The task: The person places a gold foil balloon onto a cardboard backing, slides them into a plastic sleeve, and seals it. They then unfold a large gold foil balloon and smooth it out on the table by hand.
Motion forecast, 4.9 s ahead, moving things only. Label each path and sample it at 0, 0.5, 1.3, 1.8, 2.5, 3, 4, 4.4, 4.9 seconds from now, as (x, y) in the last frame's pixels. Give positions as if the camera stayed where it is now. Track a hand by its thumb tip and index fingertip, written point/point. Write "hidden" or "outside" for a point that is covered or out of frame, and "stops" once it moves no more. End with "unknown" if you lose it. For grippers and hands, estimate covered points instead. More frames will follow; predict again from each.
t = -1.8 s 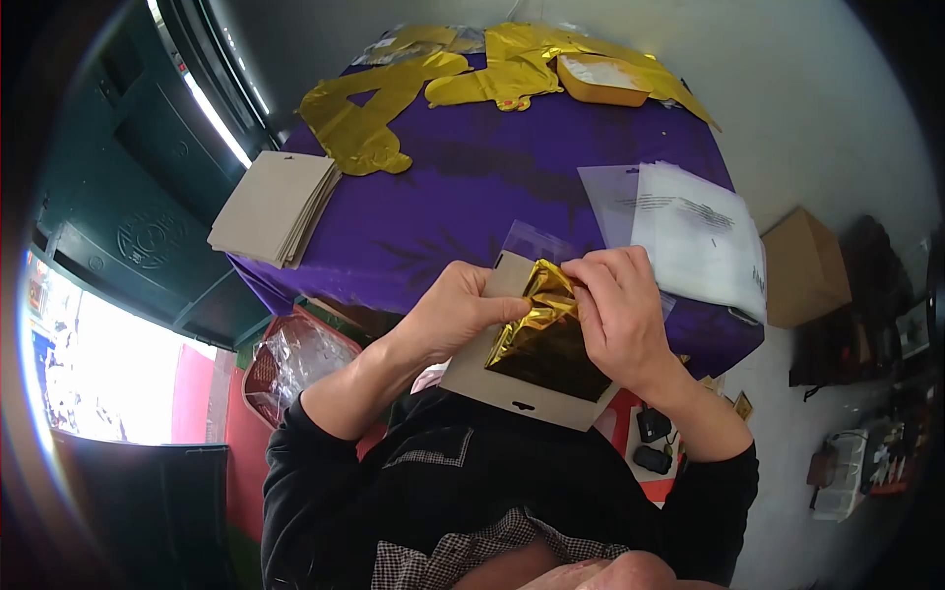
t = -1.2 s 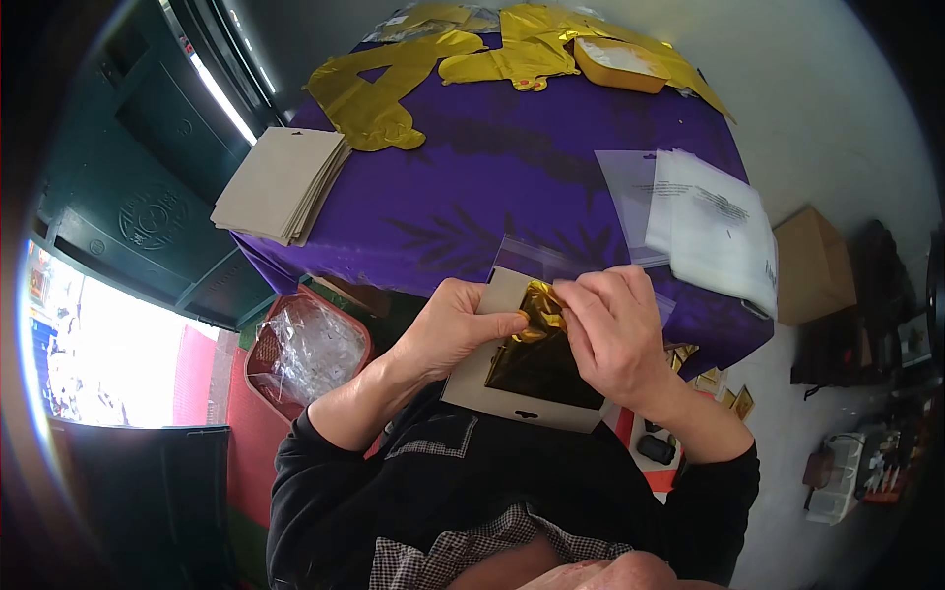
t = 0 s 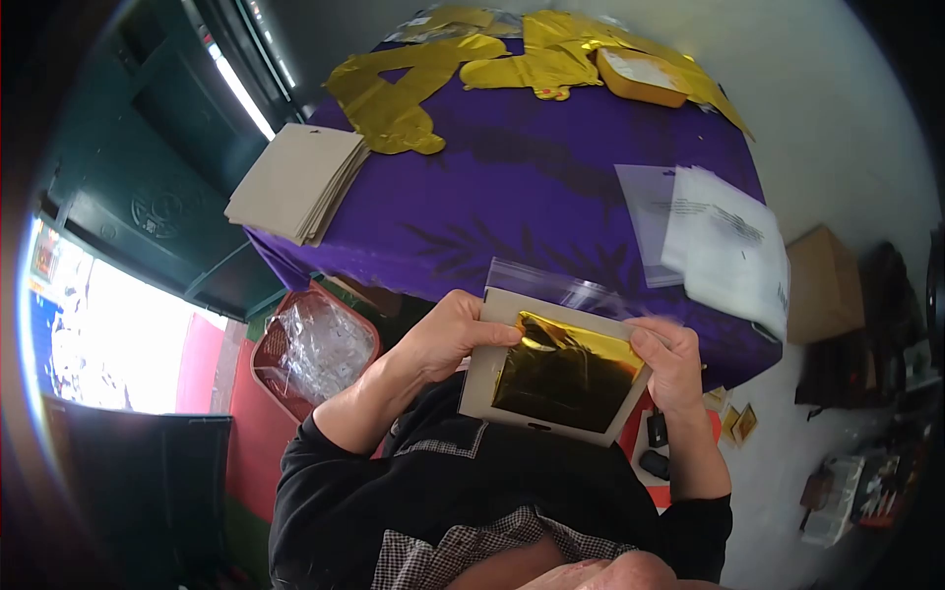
clear sleeve with cardboard backing and folded gold balloon: (558, 369) (555, 357) (555, 373) (572, 363) (555, 313) (557, 363) (550, 368) (537, 349) (575, 364)
thin clear adhesive liner strip: hidden hidden hidden hidden (696, 353) hidden hidden (695, 326) hidden
left hand: (515, 333)/(525, 324) (519, 321)/(535, 306) (565, 324)/(591, 292) (572, 323)/(603, 283) (489, 257)/(502, 232) (507, 317)/(527, 294) (479, 266)/(500, 292) (472, 271)/(486, 278) (536, 291)/(523, 299)
right hand: (634, 336)/(621, 327) (637, 318)/(623, 311) (586, 275)/(580, 254) (612, 260)/(609, 259) (756, 280)/(699, 252) (657, 332)/(624, 287) (672, 345)/(647, 351) (700, 243)/(669, 276) (660, 353)/(656, 364)

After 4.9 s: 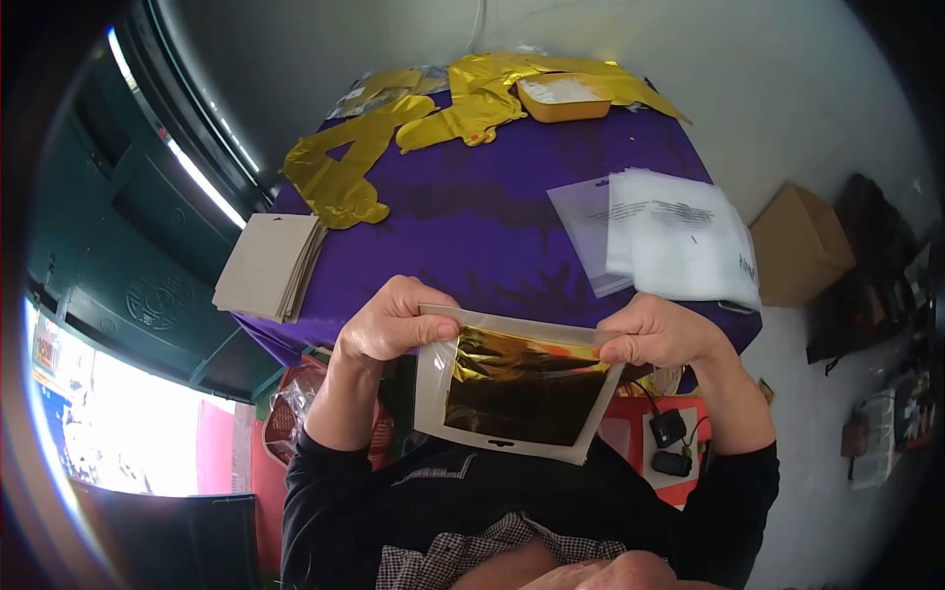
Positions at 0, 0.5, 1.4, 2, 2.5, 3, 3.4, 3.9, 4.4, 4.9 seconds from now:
clear sleeve with cardboard backing and folded gold balloon: (517, 383) (819, 223) hidden hidden hidden hidden hidden hidden hidden hidden
left hand: (459, 326)/(459, 336) (470, 232)/(492, 244) (488, 317)/(493, 318) (332, 413)/(335, 416) (311, 413)/(306, 413) (218, 342)/(207, 334) (254, 258)/(257, 253) (289, 203)/(293, 207) (310, 199)/(323, 192) (329, 197)/(334, 189)
right hand: (601, 356)/(606, 368) (840, 278)/(828, 271) (524, 204)/(466, 237) (490, 203)/(466, 230) (483, 214)/(466, 243) (453, 243)/(445, 237) (360, 229)/(346, 213) (349, 204)/(353, 202) stops

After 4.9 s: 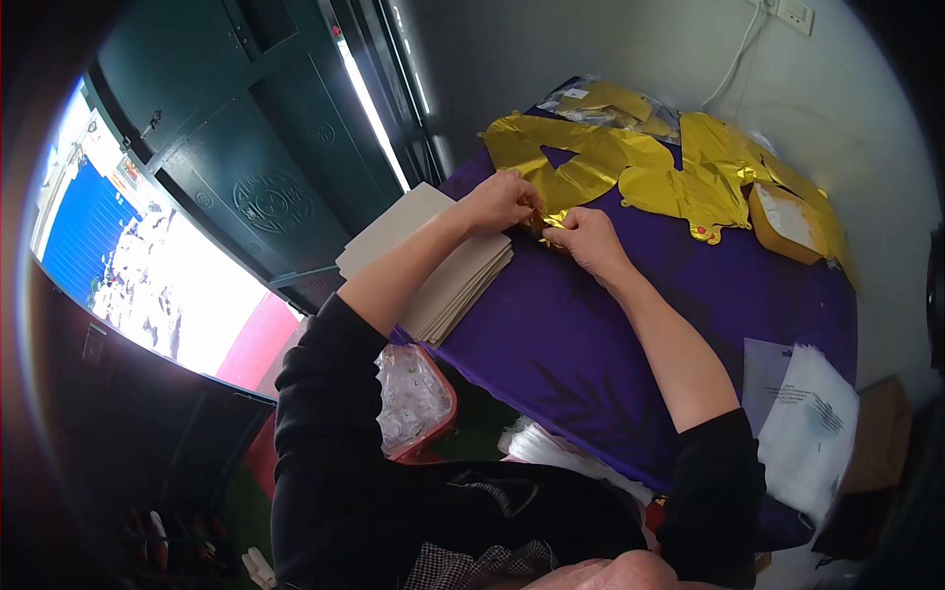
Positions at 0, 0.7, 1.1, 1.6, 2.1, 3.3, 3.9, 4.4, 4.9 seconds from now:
gold foil letter A balloon: (565, 167) (563, 165) (563, 166) (564, 150) (576, 129) (831, 220) (831, 370) (665, 401) (643, 379)
left hand: (528, 215)/(536, 208) (523, 215)/(549, 210) (527, 229)/(542, 228) (539, 221)/(533, 218) (535, 224)/(523, 196) (553, 193)/(538, 140) (701, 242)/(675, 363) (625, 386)/(642, 379) (591, 341)/(596, 334)
right hand: (547, 235)/(563, 239) (563, 210)/(570, 235) (559, 228)/(562, 236) (578, 194)/(583, 200) (642, 105)/(638, 115) unknown

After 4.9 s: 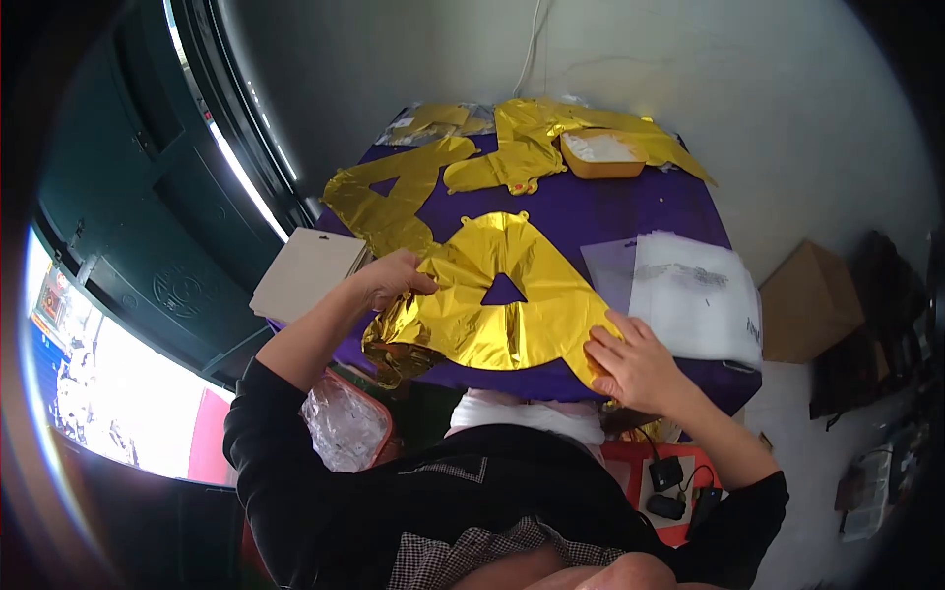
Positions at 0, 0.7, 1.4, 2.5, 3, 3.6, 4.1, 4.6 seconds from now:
gold foil letter A balloon: (499, 307) (522, 296) (544, 292) (529, 288) stops
empty clear plastic sleeve: (613, 273) (626, 268) (687, 278) (688, 267) stops
left hand: (437, 288)/(443, 284) (460, 269)/(464, 270) (486, 265)/(486, 267) (448, 192)/(456, 181) (445, 175)/(456, 165) (457, 166)/(457, 168) (458, 162)/(456, 166) (449, 168)/(456, 168)
right hand: (594, 384)/(594, 346) (626, 249)/(622, 239) (695, 228)/(696, 228) (489, 196)/(481, 182) (481, 177)/(483, 179) (479, 181)/(483, 180) stops

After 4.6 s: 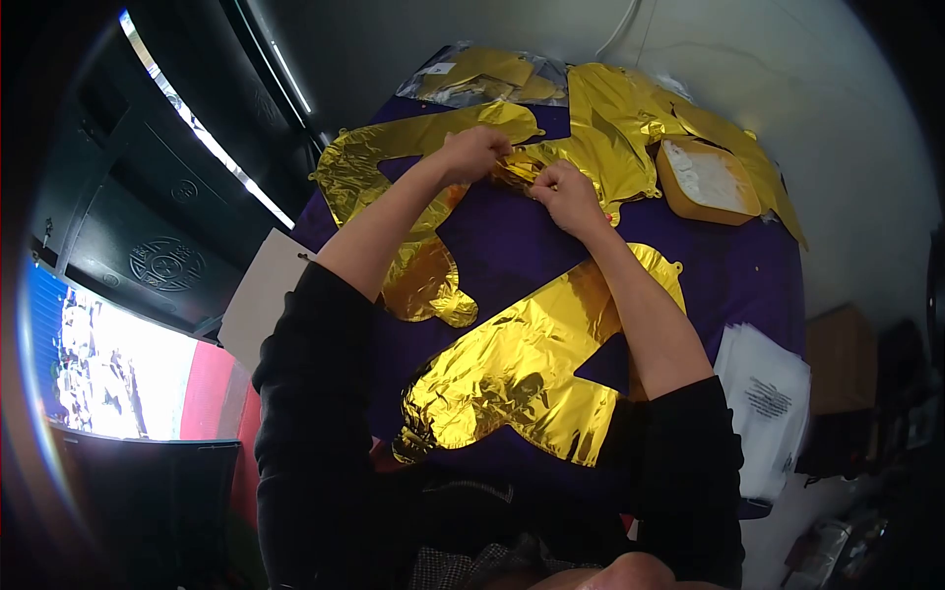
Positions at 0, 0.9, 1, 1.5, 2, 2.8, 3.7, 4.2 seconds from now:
gold foil letter balloon with red valve: (601, 143) (604, 142) (604, 142) (606, 142) (594, 123) (716, 81) (832, 237) (638, 519)
left hand: (496, 155)/(506, 155) (513, 187)/(504, 165) (508, 186)/(504, 165) (501, 166)/(509, 140) (569, 186)/(571, 177) (622, 180)/(621, 136) (648, 244)/(642, 305) (467, 488)/(553, 497)
right hand: (533, 191)/(539, 187) (526, 191)/(542, 191) (526, 189)/(542, 190) (536, 180)/(542, 179) (593, 122)/(584, 119) (794, 86)/(794, 74) (884, 257)/(876, 251) (576, 550)/(573, 546)

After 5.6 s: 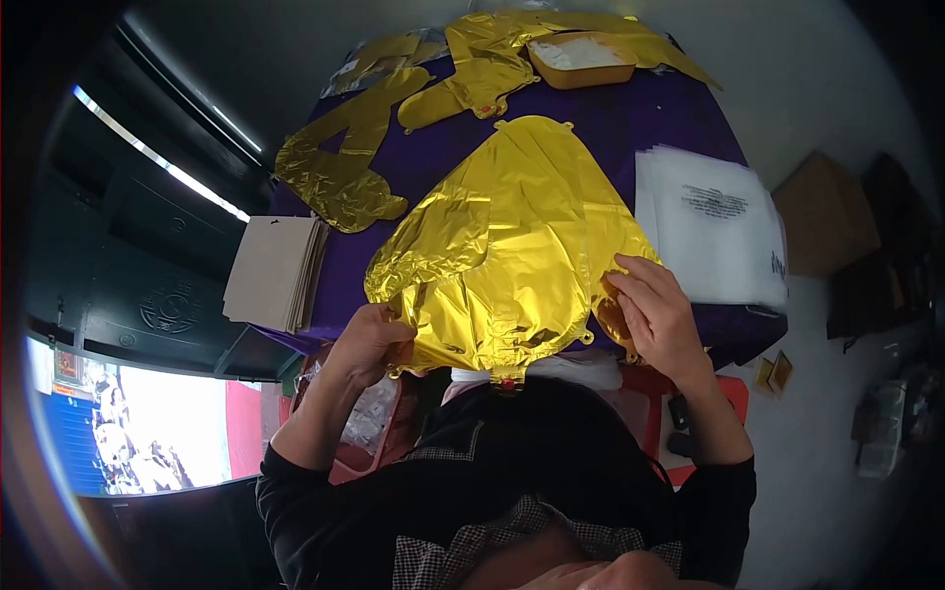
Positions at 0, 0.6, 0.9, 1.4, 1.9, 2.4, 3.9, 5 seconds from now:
gold foil letter balloon with red valve: (495, 288) (484, 287) (480, 283) (479, 283) (475, 283) (474, 285) (504, 277) (504, 277)
long gold foil balloon: (647, 43) (647, 43) (647, 43) (647, 43) (647, 43) (647, 43) (647, 43) (632, 30)
left hand: (415, 331)/(421, 316) (407, 325)/(416, 311) (402, 321)/(411, 311) (397, 313)/(407, 306) (393, 314)/(405, 303) (392, 318)/(407, 302) (527, 242)/(543, 179) (526, 237)/(543, 181)
right hand: (625, 297)/(619, 279) (582, 311)/(571, 293) (579, 315)/(568, 298) (621, 286)/(613, 264) (575, 308)/(563, 291) unknown

